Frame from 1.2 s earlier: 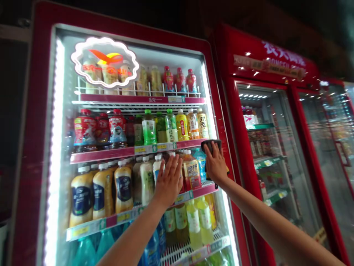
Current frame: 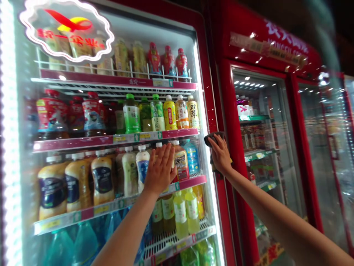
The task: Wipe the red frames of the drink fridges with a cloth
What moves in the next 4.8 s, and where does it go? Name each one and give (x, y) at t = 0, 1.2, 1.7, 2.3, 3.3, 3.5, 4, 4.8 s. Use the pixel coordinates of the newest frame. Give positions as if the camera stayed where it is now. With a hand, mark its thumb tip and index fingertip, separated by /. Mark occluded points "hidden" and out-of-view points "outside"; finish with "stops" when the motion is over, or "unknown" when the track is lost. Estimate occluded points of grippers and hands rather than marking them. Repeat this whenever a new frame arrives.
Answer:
dark grey and yellow cloth: (217, 149) (173, 151) (154, 147) (113, 169) (31, 186) (58, 193) (4, 217) (34, 202)
left hand: (176, 166)/(175, 148) (180, 157)/(188, 144) (163, 154)/(165, 139) (126, 167)/(120, 152) (48, 179)/(38, 161) (73, 197)/(77, 176) (32, 205)/(2, 191) (55, 195)/(33, 179)
right hand: (213, 150)/(207, 139) (205, 155)/(195, 145) (195, 166)/(191, 155) (191, 169)/(189, 159) (128, 195)/(103, 190) (125, 200)/(104, 193) stops

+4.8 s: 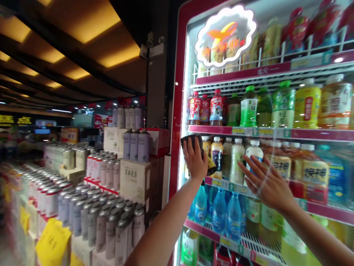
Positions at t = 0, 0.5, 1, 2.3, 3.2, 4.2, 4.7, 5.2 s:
dark grey and yellow cloth: (196, 152) (201, 146) (205, 137) (274, 159) (310, 181) outside outside outside
left hand: (203, 152)/(196, 139) (207, 146)/(203, 133) (213, 140)/(210, 126) (282, 173)/(301, 159) (319, 197)/outside outside outside outside
right hand: (246, 178)/(240, 165) (245, 176)/(238, 162) (248, 176)/(240, 162) (353, 200)/(341, 181) outside outside outside outside

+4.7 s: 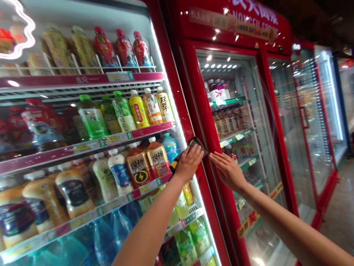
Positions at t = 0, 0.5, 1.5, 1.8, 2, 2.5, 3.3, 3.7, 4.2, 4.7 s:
dark grey and yellow cloth: (189, 154) (186, 157) (102, 221) (117, 216) (46, 247) outside outside outside outside outside
left hand: (198, 162)/(205, 153) (192, 167)/(199, 154) (118, 220)/(106, 210) (125, 224)/(127, 209) (71, 239)/(47, 231) (22, 262)/outside outside outside outside outside
right hand: (217, 166)/(207, 155) (212, 168)/(202, 159) (186, 199)/(172, 194) (160, 208)/(140, 206) (148, 217)/(126, 216) (114, 223)/(84, 227) (116, 227)/(91, 230) (115, 229)/(91, 232) (111, 233)/(87, 233) (112, 235)/(90, 231)

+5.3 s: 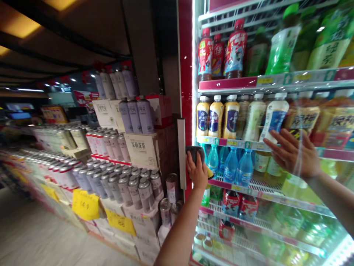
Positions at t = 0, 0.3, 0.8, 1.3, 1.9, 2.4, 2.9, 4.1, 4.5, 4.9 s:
dark grey and yellow cloth: (197, 160) (197, 158) (197, 160) (201, 157) (213, 153) (234, 162) (258, 168) (331, 178) outside outside
left hand: (203, 164)/(199, 153) (200, 158)/(190, 150) (199, 159)/(187, 152) (209, 161)/(206, 150) (220, 156)/(215, 144) (236, 171)/(245, 161) (259, 178)/(280, 175) (326, 185)/outside outside outside
right hand: (271, 154)/(266, 140) (271, 153)/(266, 140) (269, 152)/(266, 139) (270, 149)/(266, 137) (272, 148)/(271, 135) (330, 171)/(322, 161) (332, 170)/(328, 158) outside outside outside

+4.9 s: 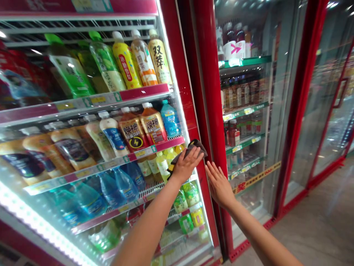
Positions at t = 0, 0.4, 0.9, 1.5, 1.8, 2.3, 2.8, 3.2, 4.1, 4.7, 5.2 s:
dark grey and yellow cloth: (190, 155) (194, 154) (185, 159) (146, 195) (148, 194) (126, 206) (93, 222) (59, 248) outside outside outside
left hand: (194, 163)/(204, 155) (196, 163)/(207, 154) (189, 169)/(197, 159) (153, 198)/(157, 188) (150, 203)/(157, 193) (126, 217)/(132, 206) (99, 233)/(99, 220) (74, 246)/(54, 241) outside outside (23, 264)/(12, 254)
right hand: (212, 179)/(205, 165) (217, 181)/(211, 165) (217, 185)/(213, 169) (185, 199)/(174, 185) (176, 202)/(163, 190) (154, 218)/(140, 208) (126, 227)/(106, 219) (112, 226)/(86, 222) (112, 209)/(87, 212) (111, 210)/(85, 214) (112, 209)/(89, 211)

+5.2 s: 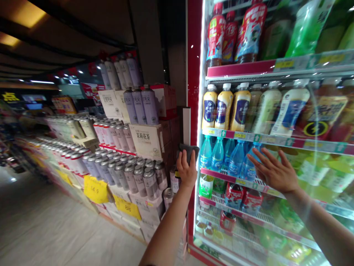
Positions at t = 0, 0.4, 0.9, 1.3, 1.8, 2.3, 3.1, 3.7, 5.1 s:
dark grey and yellow cloth: (188, 157) (189, 178) (201, 162) (204, 175) (222, 161) (249, 160) (289, 192) (317, 194) outside
left hand: (192, 161)/(192, 152) (189, 182)/(193, 173) (208, 165)/(201, 155) (205, 172)/(193, 166) (227, 163)/(218, 153) (255, 165)/(252, 154) (287, 198)/(327, 210) (310, 197)/outside (327, 218)/outside
right hand: (256, 167)/(248, 157) (256, 167)/(249, 156) (255, 167)/(250, 155) (257, 167)/(253, 155) (289, 193)/(277, 183) (347, 220)/(327, 205) outside/(344, 213) outside outside

